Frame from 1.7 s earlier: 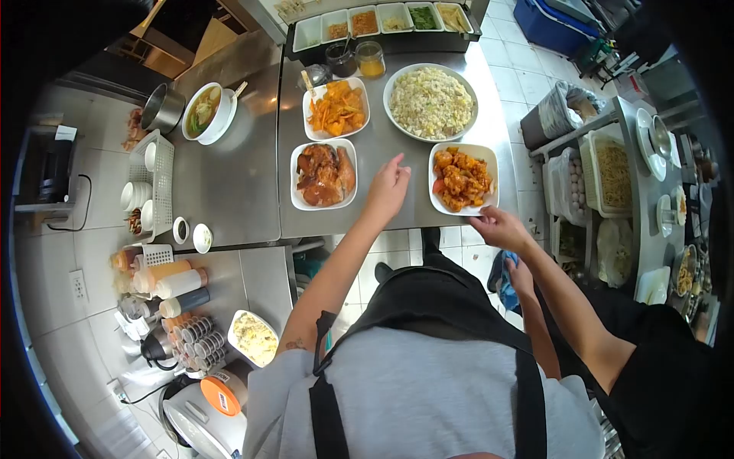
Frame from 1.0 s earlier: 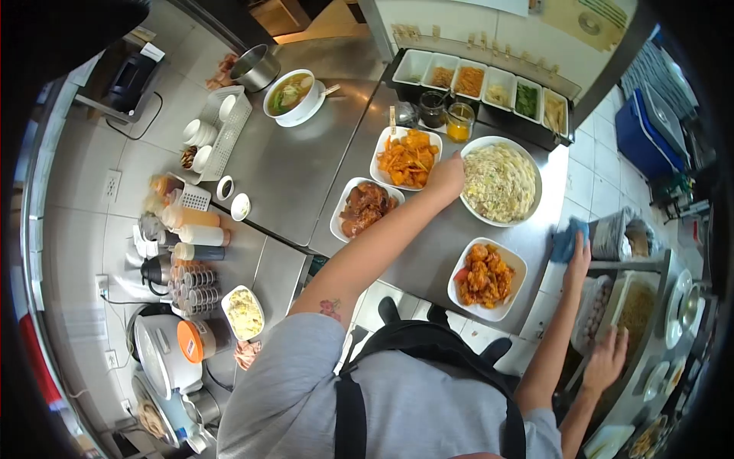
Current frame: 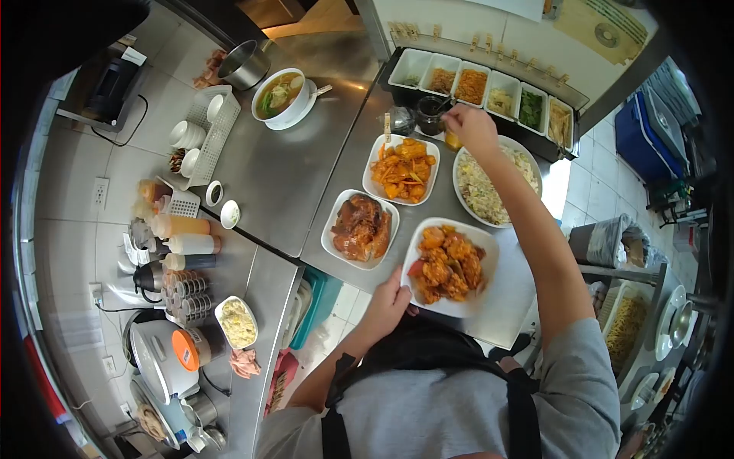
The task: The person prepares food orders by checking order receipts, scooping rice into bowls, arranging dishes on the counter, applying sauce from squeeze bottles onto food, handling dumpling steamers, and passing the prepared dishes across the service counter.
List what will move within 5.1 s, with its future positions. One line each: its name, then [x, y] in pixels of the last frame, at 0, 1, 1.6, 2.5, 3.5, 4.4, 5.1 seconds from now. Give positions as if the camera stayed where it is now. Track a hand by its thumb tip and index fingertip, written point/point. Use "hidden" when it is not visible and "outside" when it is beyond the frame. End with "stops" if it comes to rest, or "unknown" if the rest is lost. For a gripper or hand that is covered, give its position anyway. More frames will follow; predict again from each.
square white dish of glazed fried pieces: [450, 266] [412, 160] [407, 155] [377, 133] [401, 97] [317, 134] [314, 129]
small metal spoon: [445, 106] [446, 132] [446, 123] [443, 98] hidden hidden hidden
left hand: [406, 287]/[411, 265] [373, 177]/[385, 165] [365, 172]/[379, 163] [339, 154]/[350, 145] [363, 111]/[377, 111] [289, 144]/[300, 147] [271, 119]/[272, 119]
right hand: [448, 118]/[454, 112] [484, 132]/[477, 130] [478, 137]/[473, 133] [463, 92]/[465, 89] [450, 103]/[441, 87] [387, 112]/[392, 114] [326, 139]/[342, 127]

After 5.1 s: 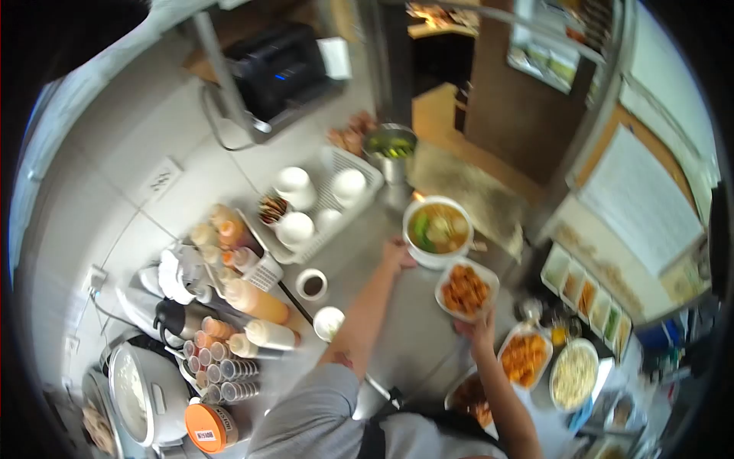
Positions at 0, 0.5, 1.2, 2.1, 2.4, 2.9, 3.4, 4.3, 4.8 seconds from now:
square white dish of glazed fried pieces: [466, 289] [476, 278] [479, 247] stops
white soup bowl on a plate: [438, 229] [435, 226] [428, 216] stops
paper order receipt: hidden hidden hidden [414, 321] [413, 322] [414, 322] [413, 288] outside hidden
left hand: [410, 241]/[408, 240] [412, 246]/[408, 243] [344, 141]/[351, 147] [402, 340]/[395, 320] [407, 340]/[399, 319] [409, 342]/[398, 318] [406, 295]/[412, 277] outside [431, 337]/[418, 345]
right hand: [480, 309]/[489, 299] [485, 299]/[496, 293] [484, 279]/[485, 276] [432, 335]/[436, 326] [425, 333]/[424, 328] [439, 319]/[441, 316] [428, 288]/[430, 283] [613, 391]/[617, 391] [591, 413]/[601, 405]

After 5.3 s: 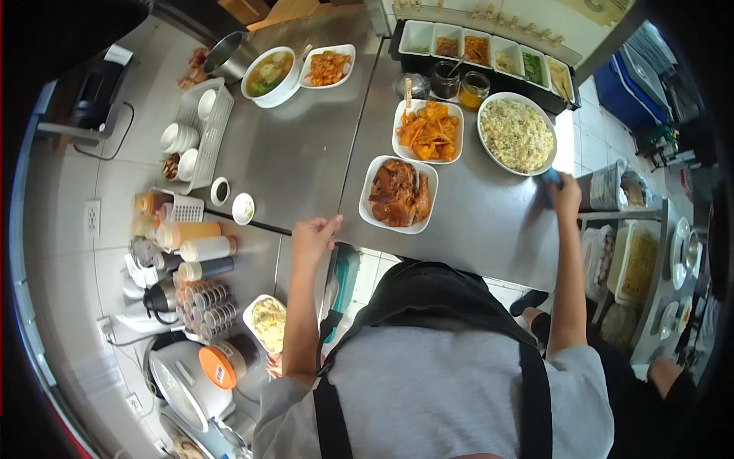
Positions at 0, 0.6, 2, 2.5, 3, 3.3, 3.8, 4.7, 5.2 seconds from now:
blue cloth: [552, 178] [335, 130] [481, 218] stops
squeeze bottle of pale sauce: [206, 248] [206, 248] [201, 246] [343, 191] [437, 174] [442, 191] [255, 209] [202, 259] [202, 259]
squeeze bottle of dark sauce: [205, 269] [205, 269] [200, 269] [213, 265] [221, 271] [228, 286] [202, 332] [253, 257] [462, 187]
left hand: [333, 225]/[335, 226] [371, 305]/[373, 286] [208, 268]/[188, 268] [215, 266]/[195, 265] [224, 272]/[197, 276] [232, 285]/[204, 289] [207, 329]/[183, 337] [262, 283]/[216, 254] [282, 309]/[273, 299]
right hand: [547, 185]/[554, 173] [336, 127]/[317, 116] [211, 266]/[195, 234] [348, 224]/[340, 177] [464, 178]/[434, 164] [466, 192]/[434, 175] [257, 245]/[240, 205] [258, 277]/[227, 236] [472, 198]/[433, 175]

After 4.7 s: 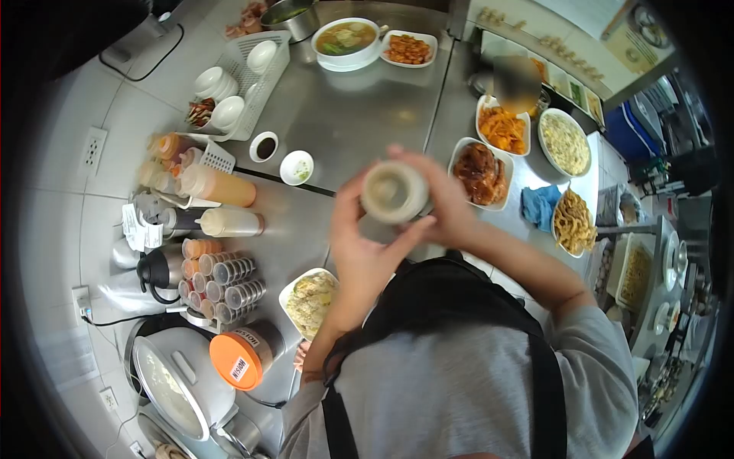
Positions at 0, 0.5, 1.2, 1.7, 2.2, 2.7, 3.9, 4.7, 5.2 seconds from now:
blue cloth: [539, 205] [539, 205] [539, 205] [539, 205] [539, 205] [539, 205] [539, 205] [500, 255] [628, 209]
squeeze bottle of dark sauce: [396, 193] [548, 172] [528, 167] [450, 134] [243, 209] [243, 224] stops
square white dish of orange food with clothespin: [502, 127] [502, 127] [502, 127] [502, 127] [502, 127] [502, 127] [414, 107] [347, 106] [347, 106]
left hand: [421, 220]/[363, 173] [381, 274]/[372, 261] [383, 317]/[375, 310] [302, 302]/[286, 297] [256, 268]/[230, 261] [376, 165]/[388, 163] [389, 117]/[388, 113] [407, 118]/[405, 105] [542, 136]/[538, 132]
right hand: [398, 218]/[393, 151] [554, 182]/[534, 157] [549, 165]/[526, 153] [447, 168]/[432, 118] [252, 240]/[241, 201] [531, 141]/[522, 143] [596, 186]/[600, 191] [515, 258]/[514, 254] [633, 195]/[629, 197]

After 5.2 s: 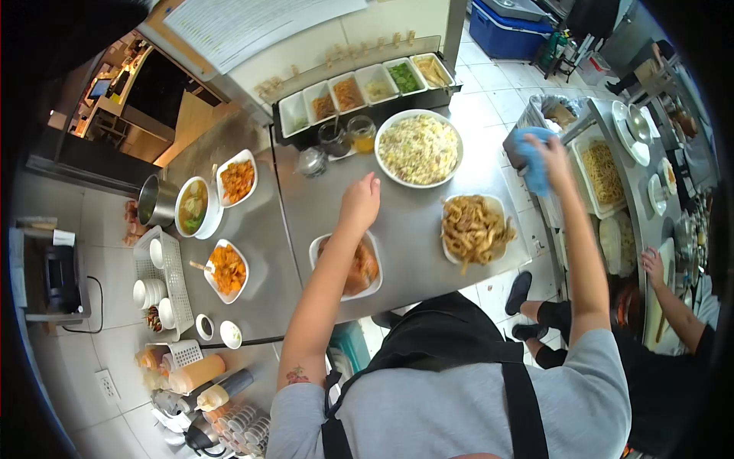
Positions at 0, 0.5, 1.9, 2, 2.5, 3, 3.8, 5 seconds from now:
blue cloth: [532, 158] [481, 114] [462, 166] [490, 124] [465, 140] [455, 140] stops
large round plate of fried rice: [419, 148] [423, 153] [413, 152] [412, 153] [356, 197] [265, 230] stops
square white dish of roast chicken: [350, 265] [350, 265] [350, 265] [350, 265] [350, 265] [350, 265] [329, 279] [250, 313]
left hand: [375, 180]/[373, 174] [387, 167]/[383, 160] [407, 185]/[404, 180] [404, 184]/[401, 180] [339, 249]/[339, 239] [267, 261]/[269, 255] [218, 296]/[226, 287] [267, 374]/[269, 371]
right hand: [526, 142]/[526, 143] [484, 105]/[487, 110] [479, 156]/[471, 146] [498, 132]/[493, 124] [461, 129]/[460, 115] [397, 293]/[391, 280] [347, 287]/[345, 277] [294, 328]/[297, 322]

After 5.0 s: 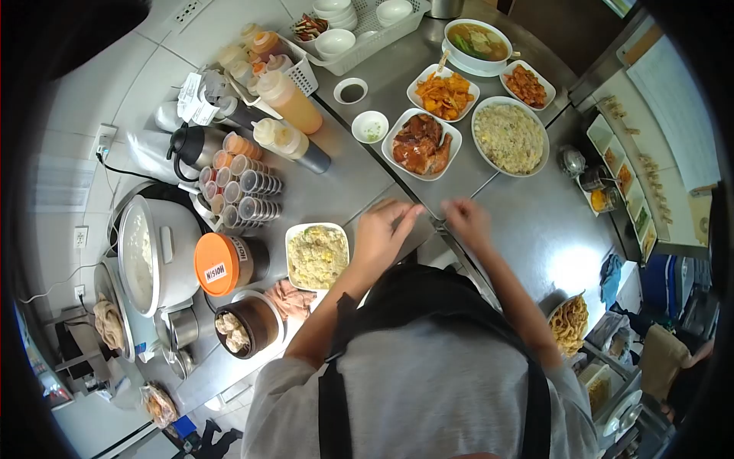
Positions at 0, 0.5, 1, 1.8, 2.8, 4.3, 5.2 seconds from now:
dumpling steamer on a white plate: [247, 326] [247, 326] [247, 326] [247, 326] [361, 328] [500, 235] [535, 247]
left hand: [419, 213]/[417, 211] [420, 257]/[421, 239] [330, 287]/[334, 284] [261, 357]/[252, 353] [341, 346]/[317, 317] [461, 246]/[456, 210] [492, 246]/[494, 220]
right hand: [447, 207]/[449, 207] [455, 136]/[456, 132] [487, 210]/[484, 211] [286, 327]/[274, 318] [404, 331]/[410, 312] [539, 289]/[540, 290] [605, 260]/[597, 258]

